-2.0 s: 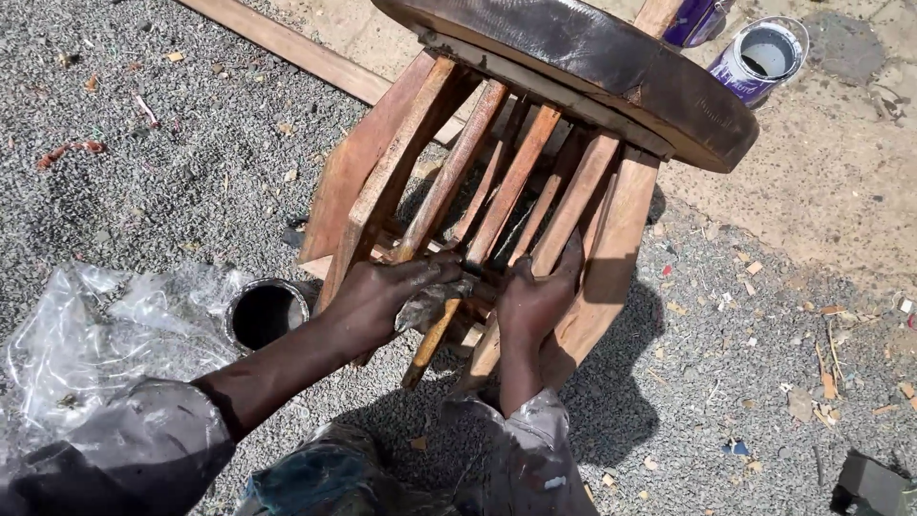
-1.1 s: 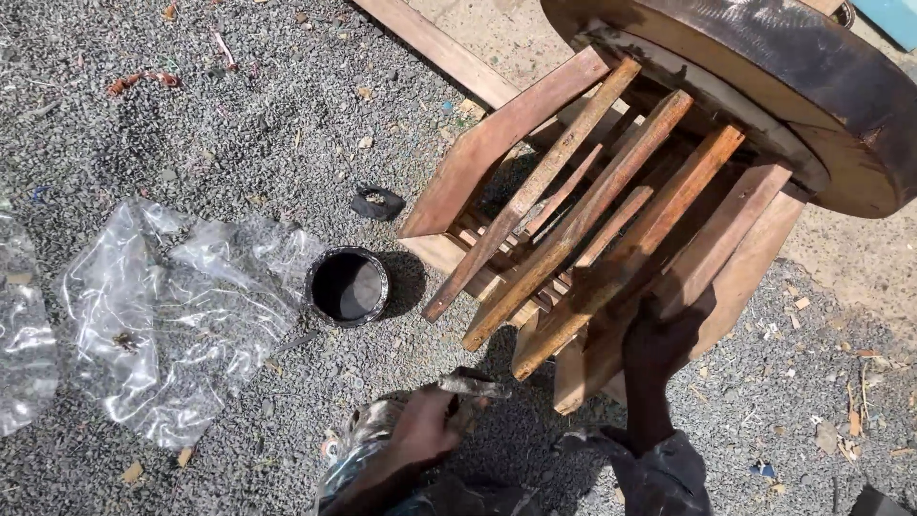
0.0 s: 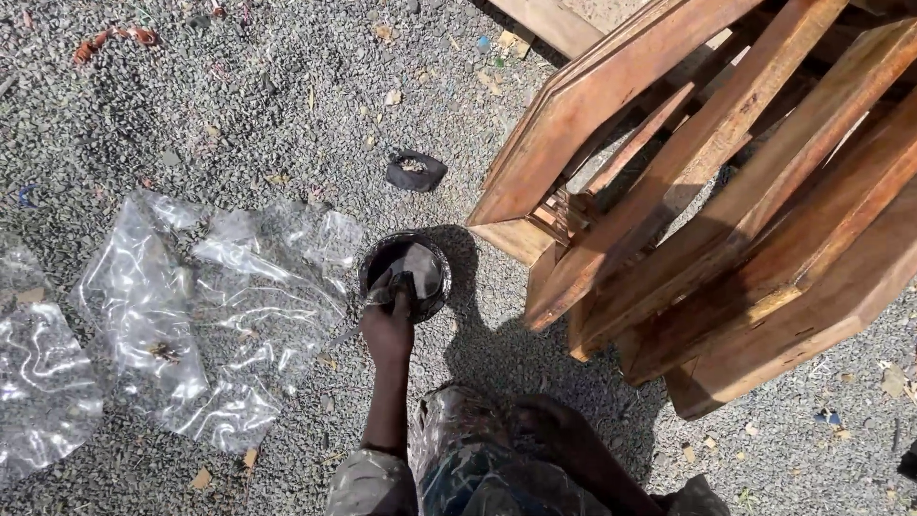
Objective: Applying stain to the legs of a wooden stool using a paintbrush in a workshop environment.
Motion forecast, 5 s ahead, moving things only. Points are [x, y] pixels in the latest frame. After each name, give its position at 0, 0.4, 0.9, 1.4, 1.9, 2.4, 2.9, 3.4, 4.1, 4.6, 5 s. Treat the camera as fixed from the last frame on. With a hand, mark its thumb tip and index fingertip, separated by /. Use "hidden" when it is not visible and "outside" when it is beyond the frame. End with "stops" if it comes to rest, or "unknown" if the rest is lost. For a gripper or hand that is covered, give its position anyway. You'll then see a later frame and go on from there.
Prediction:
paint-stained paintbrush: [394, 285] [408, 266] [427, 325] outside outside [706, 320] [680, 330] [713, 303] [379, 368] [302, 449] [301, 412]
left hand: [402, 286]/[393, 272] [412, 268]/[402, 270] [444, 316]/[449, 313] outside/[877, 125] outside [695, 341]/[698, 332] [716, 341]/[699, 317] [744, 329]/[715, 348] [380, 361]/[388, 358] [293, 443]/[307, 444] [290, 410]/[307, 405]
right hand: [524, 414]/[513, 403] [550, 415]/[537, 386] outside [876, 222]/[911, 227] [882, 226]/outside [889, 228]/outside [885, 228]/outside [868, 265]/[904, 259] [455, 398]/[465, 376] [402, 334]/[408, 329] [395, 346]/[392, 342]

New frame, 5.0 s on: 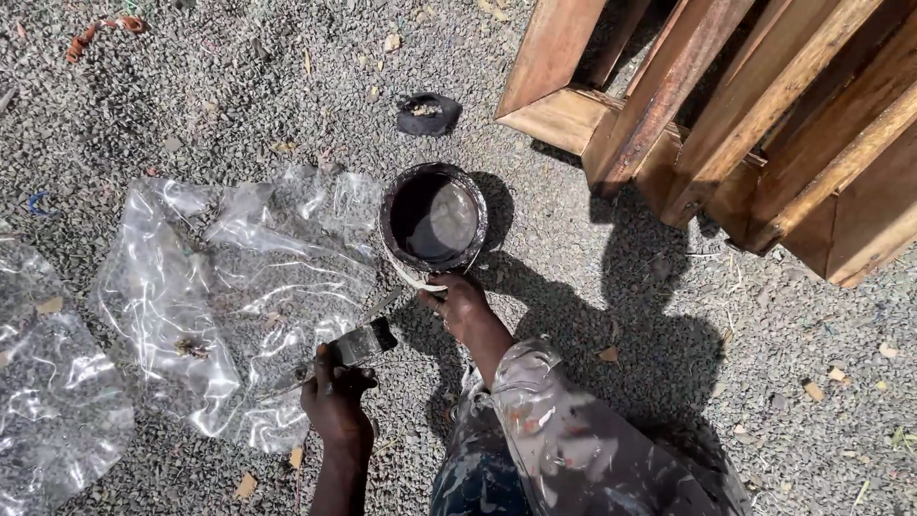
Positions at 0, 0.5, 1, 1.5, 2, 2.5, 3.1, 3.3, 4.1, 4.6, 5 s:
paint-stained paintbrush: [338, 354] [407, 358] [603, 339] [640, 288] [603, 322] [650, 286] outside outside outside outside outside
black can of stain: [433, 218] [519, 275] [654, 309] [643, 310] stops
left hand: [325, 350]/[345, 348] [445, 347]/[436, 346] [631, 342]/[610, 369] [635, 307]/[627, 309] [632, 324]/[630, 344] [682, 297]/[670, 284] outside outside outside outside outside
right hand: [436, 281]/[432, 278] [558, 341]/[550, 329] [680, 373]/[673, 359] [640, 370]/[633, 365] [677, 370]/[676, 362] outside outside outside outside outside outside

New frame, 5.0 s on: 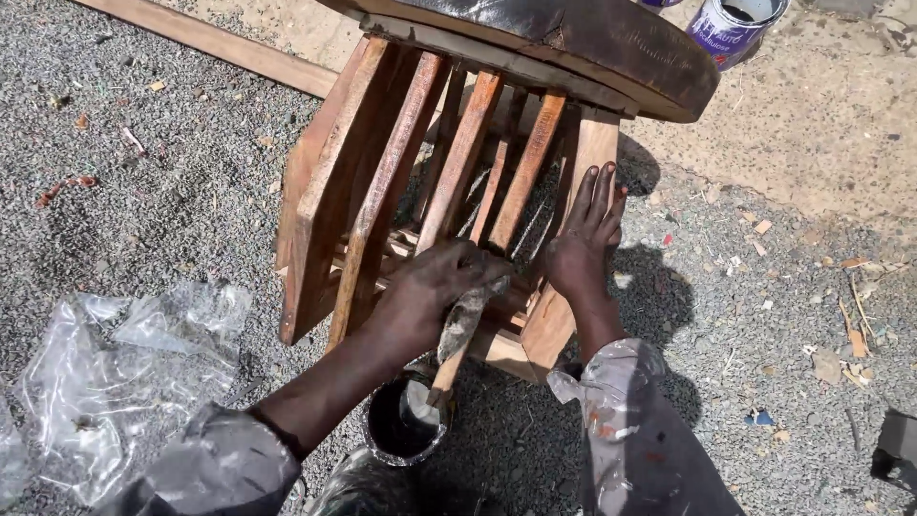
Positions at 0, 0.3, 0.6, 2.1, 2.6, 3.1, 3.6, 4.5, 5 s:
paint-stained paintbrush: [467, 312] [468, 187] [474, 158] [408, 412] [324, 446] [440, 287] [646, 180] [568, 325] [554, 362]
left hand: [490, 231]/[474, 227] [508, 221]/[474, 225] [524, 177]/[509, 165] [424, 408]/[411, 430] [347, 463]/[344, 440] [489, 333]/[476, 304] [603, 152]/[585, 164] [534, 294]/[525, 281] [512, 323]/[506, 313]
right hand: [560, 245]/[588, 174] [554, 248]/[589, 174] [553, 265]/[608, 201] [448, 487]/[446, 468] [548, 382]/[566, 378] [560, 294]/[603, 272] [562, 295]/[609, 280] [538, 293]/[598, 263] [549, 291]/[598, 264]

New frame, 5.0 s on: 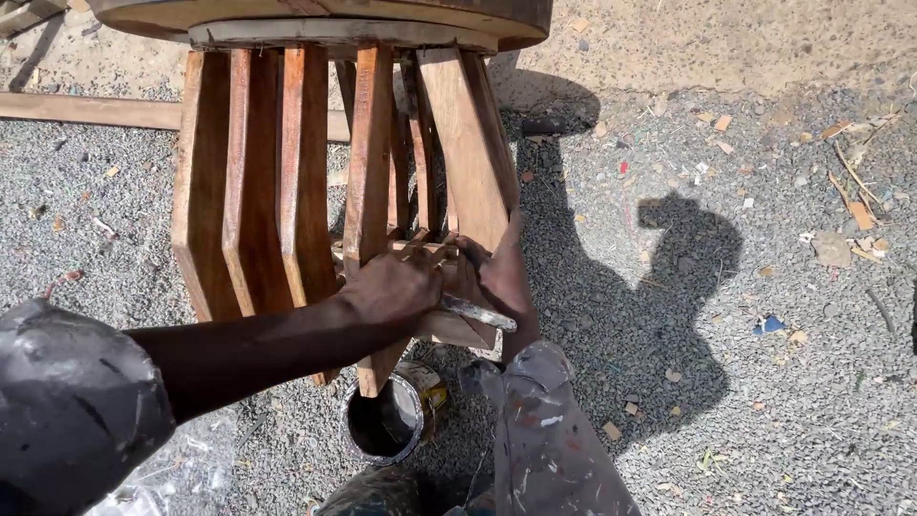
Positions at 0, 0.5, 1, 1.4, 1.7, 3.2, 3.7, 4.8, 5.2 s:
paint-stained paintbrush: [466, 308] [465, 308] [457, 321] [302, 426] [390, 395] [483, 242] [490, 221] [356, 392] [275, 305]
left hand: [408, 279]/[404, 271] [425, 283]/[433, 248] [379, 304]/[411, 286] [324, 434]/[335, 426] [399, 396]/[398, 405] [421, 251]/[419, 246] [410, 295]/[420, 273] [352, 386]/[363, 370] [269, 313]/[287, 286]
right hand: [457, 240]/[506, 200] [479, 251]/[485, 236] [488, 266]/[494, 251] [484, 440]/[481, 427] [461, 439]/[468, 429] [489, 316]/[504, 301] [504, 293]/[520, 281] [446, 261]/[449, 202] [424, 260]/[446, 192]

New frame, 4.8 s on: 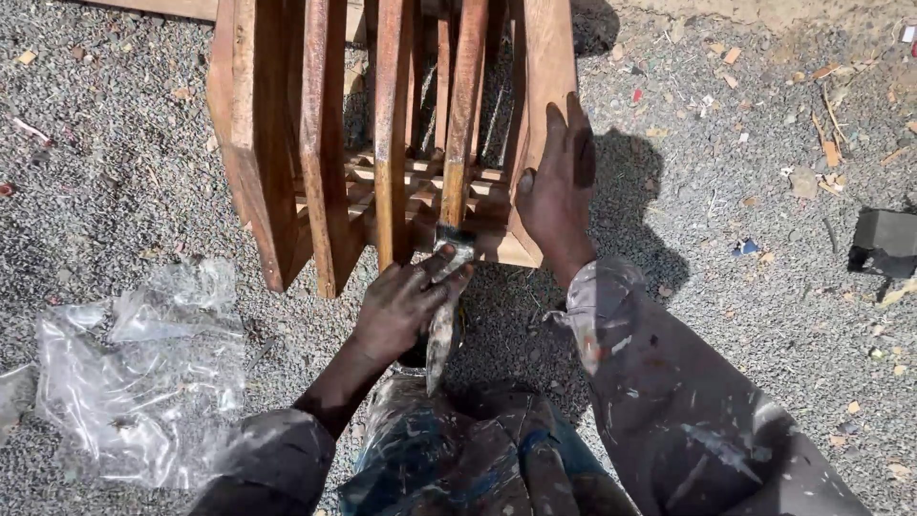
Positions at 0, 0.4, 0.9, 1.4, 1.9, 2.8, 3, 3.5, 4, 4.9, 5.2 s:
paint-stained paintbrush: [446, 301] [403, 212] [418, 157] [462, 152] outside [443, 236] [391, 388] [336, 392] [309, 464] [423, 311] [395, 322]
black can of stain: [415, 351] [415, 351] [415, 351] [415, 351] [415, 351] [415, 351] [415, 351] [419, 329] stops
left hand: [439, 296]/[452, 281] [395, 220]/[418, 192] [409, 189]/[427, 170] [438, 155]/[462, 112] outside [425, 229]/[440, 211] [393, 353]/[405, 337] [361, 399]/[337, 423] [308, 466]/[324, 460] [428, 322]/[422, 327] [410, 330]/[401, 340]
right hand: [529, 176]/[546, 114] [494, 177]/[529, 104] [504, 147]/[536, 103] [537, 178]/[540, 106] [542, 178]/[547, 90] [499, 212]/[519, 166] [471, 249]/[495, 217] [437, 362]/[447, 351] [457, 367]/[473, 358] [446, 364]/[452, 348] [449, 365]/[462, 348]

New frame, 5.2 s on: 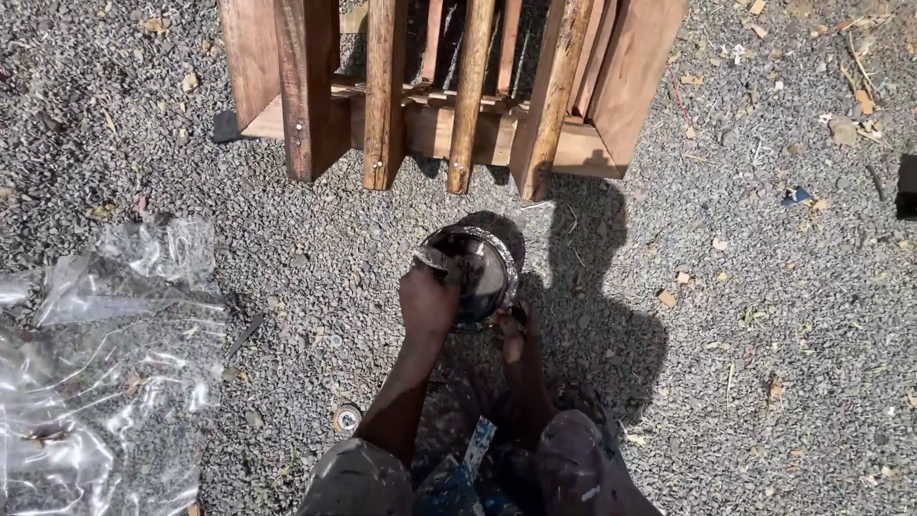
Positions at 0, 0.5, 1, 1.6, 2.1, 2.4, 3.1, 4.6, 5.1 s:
paint-stained paintbrush: [441, 264] [371, 327] [473, 204] [593, 46] [518, 215] [444, 281] [463, 258] [508, 213] [494, 159]
left hand: [461, 271]/[448, 288] [390, 313]/[398, 333] [497, 231]/[479, 211] [545, 83]/[603, 6] [491, 261]/[547, 214] [465, 292]/[458, 304] [472, 273]/[460, 267] [505, 224]/[482, 180] [509, 189]/[490, 145]
right hand: [507, 318]/[515, 303] [504, 337]/[529, 317] [534, 258]/[535, 244] [583, 266]/[545, 251] [558, 269]/[529, 268] [544, 284]/[523, 272] [551, 284]/[543, 280] [563, 298]/[554, 287] [584, 314]/[564, 303]

